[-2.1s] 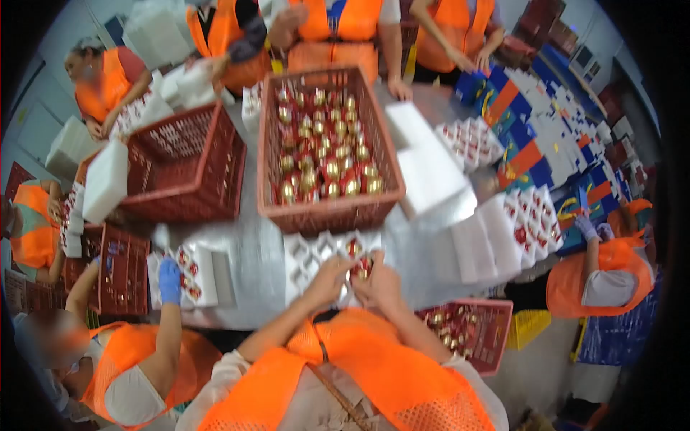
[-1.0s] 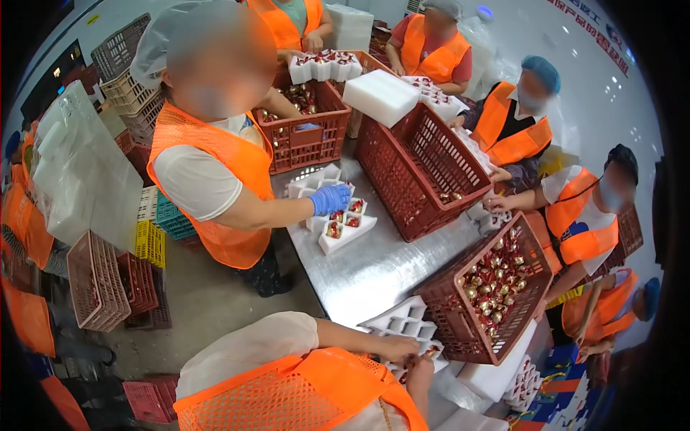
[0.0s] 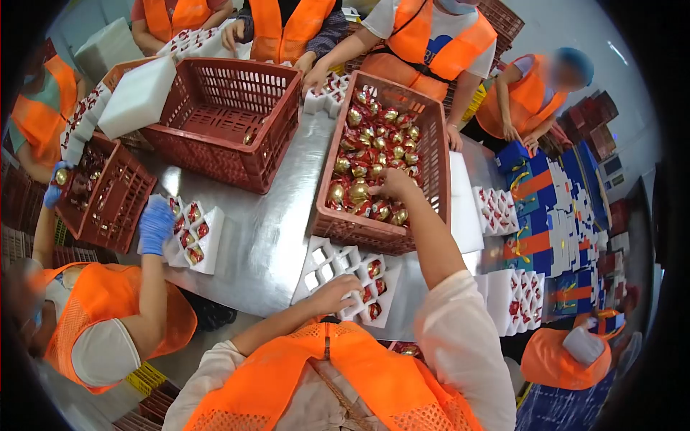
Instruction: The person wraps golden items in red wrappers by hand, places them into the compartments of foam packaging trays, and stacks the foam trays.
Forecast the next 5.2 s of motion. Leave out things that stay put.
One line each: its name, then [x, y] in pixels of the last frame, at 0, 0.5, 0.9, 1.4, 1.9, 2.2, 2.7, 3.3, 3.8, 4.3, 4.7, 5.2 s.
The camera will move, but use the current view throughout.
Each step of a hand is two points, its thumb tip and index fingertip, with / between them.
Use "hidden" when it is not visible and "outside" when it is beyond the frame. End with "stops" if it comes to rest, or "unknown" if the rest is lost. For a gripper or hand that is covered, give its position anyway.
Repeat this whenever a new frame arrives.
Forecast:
golden egg in red wrapper: hidden [395, 270] [390, 308] [379, 318] [365, 318] [366, 301] [360, 272] hidden hidden hidden hidden [360, 280]
golden egg in red wrapper: hidden hidden hidden hidden hidden hidden hidden hidden [392, 160] [369, 298] [343, 310] [324, 310]
left hand: [353, 303]/[361, 290] [375, 275]/[377, 251] [332, 281]/[328, 278] [379, 333]/[378, 288] [351, 314]/[344, 285] [348, 302]/[343, 296] [337, 289]/[340, 279] [359, 187]/[374, 178] [386, 173]/[398, 151] [368, 328]/[356, 272] [337, 310]/[341, 299] [320, 303]/[320, 298]
right hand: [372, 195]/[381, 172] [389, 286]/[420, 242] [376, 318]/[389, 289] [360, 321]/[389, 286] [355, 332]/[365, 307] [360, 309]/[370, 294] [354, 285]/[352, 280] [346, 282]/[345, 279] [355, 281]/[355, 276] [372, 313]/[376, 282] [367, 300]/[362, 297] [347, 322]/[339, 309]

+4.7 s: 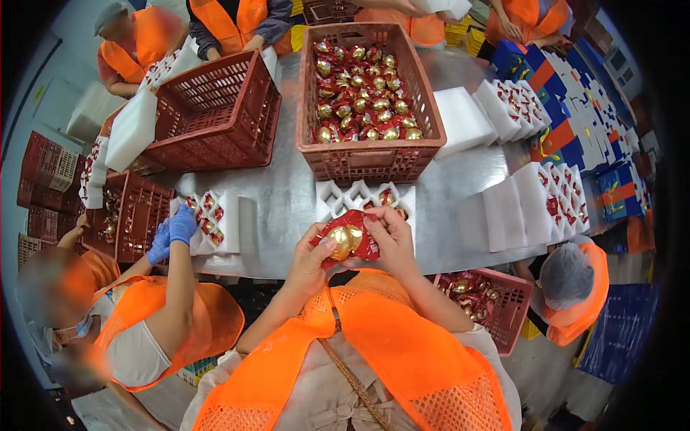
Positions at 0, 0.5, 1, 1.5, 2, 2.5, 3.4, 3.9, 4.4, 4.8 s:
golden egg in red wrapper: [345, 239] [328, 246] [332, 237] [383, 215] hidden hidden hidden [356, 199] stops
golden egg in red wrapper: hidden hidden hidden hidden hidden hidden [345, 116] [330, 147] [324, 223] [316, 244]
left hand: [332, 238]/[339, 228] [321, 238]/[323, 235] [334, 246]/[319, 229] [321, 238]/[313, 223] [330, 243]/[324, 228] [343, 119]/[345, 107] [348, 130]/[347, 115] [331, 151]/[322, 131] [315, 227]/[318, 202] [328, 243]/[324, 229]
right hand: [366, 222]/[361, 221] [354, 253]/[340, 239] [321, 244]/[332, 223] [386, 221]/[388, 207] [353, 188]/[352, 185] [351, 194]/[351, 192] [346, 201]/[347, 201] [376, 192]/[395, 160] [351, 208]/[339, 189] [334, 249]/[332, 240]

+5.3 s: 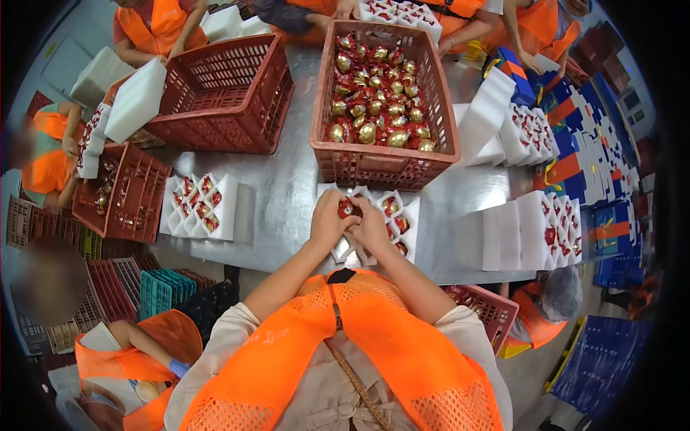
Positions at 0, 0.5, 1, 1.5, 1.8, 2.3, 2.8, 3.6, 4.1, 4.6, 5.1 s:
golden egg in red wrapper: hidden hidden hidden [380, 111] [371, 196] [363, 213] [339, 238] hidden hidden [328, 201] [328, 201]
left hand: [357, 220]/[342, 203] [336, 219]/[342, 205] [339, 225]/[335, 217] [333, 222]/[326, 208] [361, 202]/[358, 186] [338, 232]/[353, 217] [334, 241]/[322, 234] [324, 222]/[314, 209] [324, 224]/[315, 213] [327, 225]/[315, 217] [324, 209]/[319, 190]
right hand: [348, 222]/[352, 202] [343, 226]/[349, 199] [378, 139]/[371, 125] [377, 123]/[386, 95] [369, 205]/[379, 186] [375, 211]/[369, 193] [337, 256]/[335, 230] [323, 199]/[323, 194] [324, 209]/[324, 206] [338, 139]/[337, 116] [381, 130]/[386, 114]

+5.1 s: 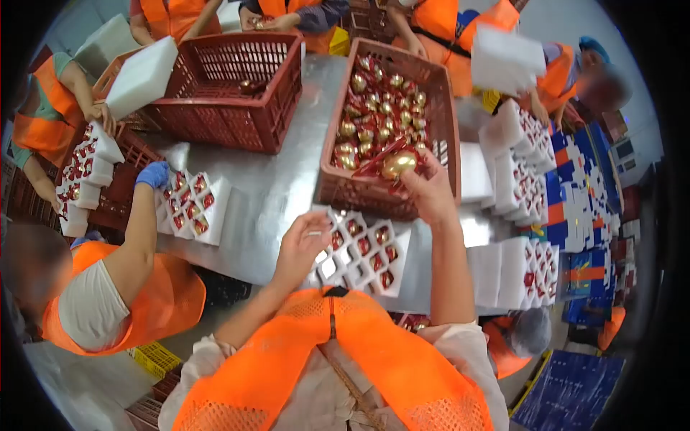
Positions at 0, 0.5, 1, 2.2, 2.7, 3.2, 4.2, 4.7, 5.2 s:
golden egg in red wrapper: [397, 164] [347, 249] [335, 286] [361, 256] hidden hidden [349, 258] stops
golden egg in red wrapper: hidden hidden hidden hidden hidden hidden [405, 154] [359, 250] [343, 273]
left hand: [330, 237]/[325, 215] [348, 259]/[346, 242] [329, 285]/[334, 262] [323, 268]/[323, 262] [321, 269]/[315, 257] [320, 270]/[314, 259] [320, 269]/[317, 260] [363, 267]/[357, 238] [339, 281]/[339, 251]
right hand: [400, 169]/[405, 153] [352, 260]/[351, 248] [352, 271]/[341, 259] [358, 263]/[362, 247] [340, 247]/[341, 245] [344, 262]/[344, 258] [405, 173]/[415, 148] [375, 255]/[368, 237] [357, 262]/[353, 249]

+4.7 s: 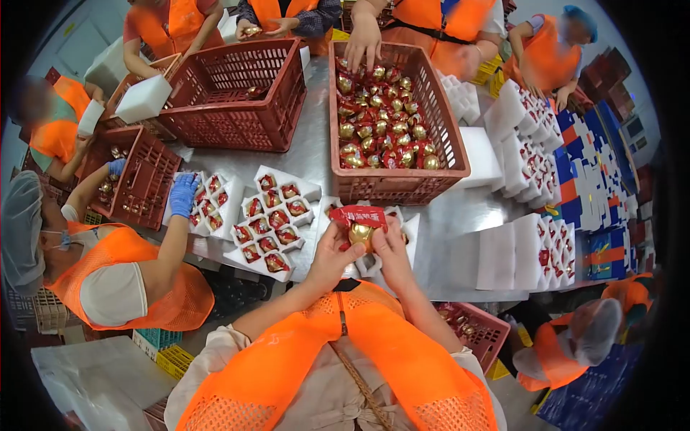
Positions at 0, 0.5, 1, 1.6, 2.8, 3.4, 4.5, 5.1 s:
golden egg in red wrapper: [360, 228] [345, 250] [348, 257] [347, 251] [368, 255] hidden [369, 261] [369, 261]
left hand: [364, 244]/[358, 217] [342, 260]/[342, 231] [350, 262]/[354, 249] [354, 257]/[347, 234] [332, 273]/[326, 265] [332, 266]/[321, 264] stops
right hand: [375, 232]/[370, 216] [357, 238]/[353, 225] [364, 242]/[359, 240] [357, 246]/[355, 233] [363, 261]/[373, 240] [369, 270]/[367, 259] [407, 137]/[405, 133] [417, 151]/[420, 145]

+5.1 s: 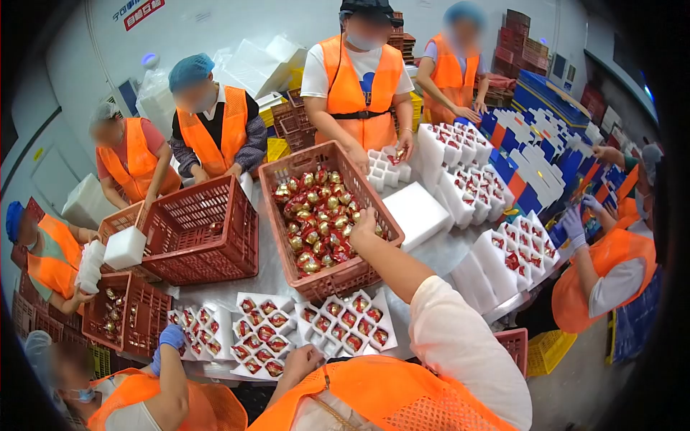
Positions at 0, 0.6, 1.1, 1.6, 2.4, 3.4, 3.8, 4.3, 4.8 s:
golden egg in red wrapper: hidden [334, 247] [324, 313] [313, 336] [308, 360] [327, 356] hidden hidden hidden
left hand: [322, 355]/[315, 357] [317, 325]/[317, 314] [322, 321]/[322, 308] [318, 345]/[306, 325] [299, 354]/[304, 347] [313, 346]/[329, 348] [322, 365]/[311, 352] [327, 362]/[317, 345] [327, 355]/[320, 334]
right hand: [359, 236]/[361, 229] [323, 262]/[336, 232] [343, 313]/[336, 298] [317, 352]/[322, 330] [325, 352]/[319, 353] [332, 364]/[322, 344] [328, 352]/[325, 347] [332, 350]/[328, 347] [358, 236]/[351, 225]

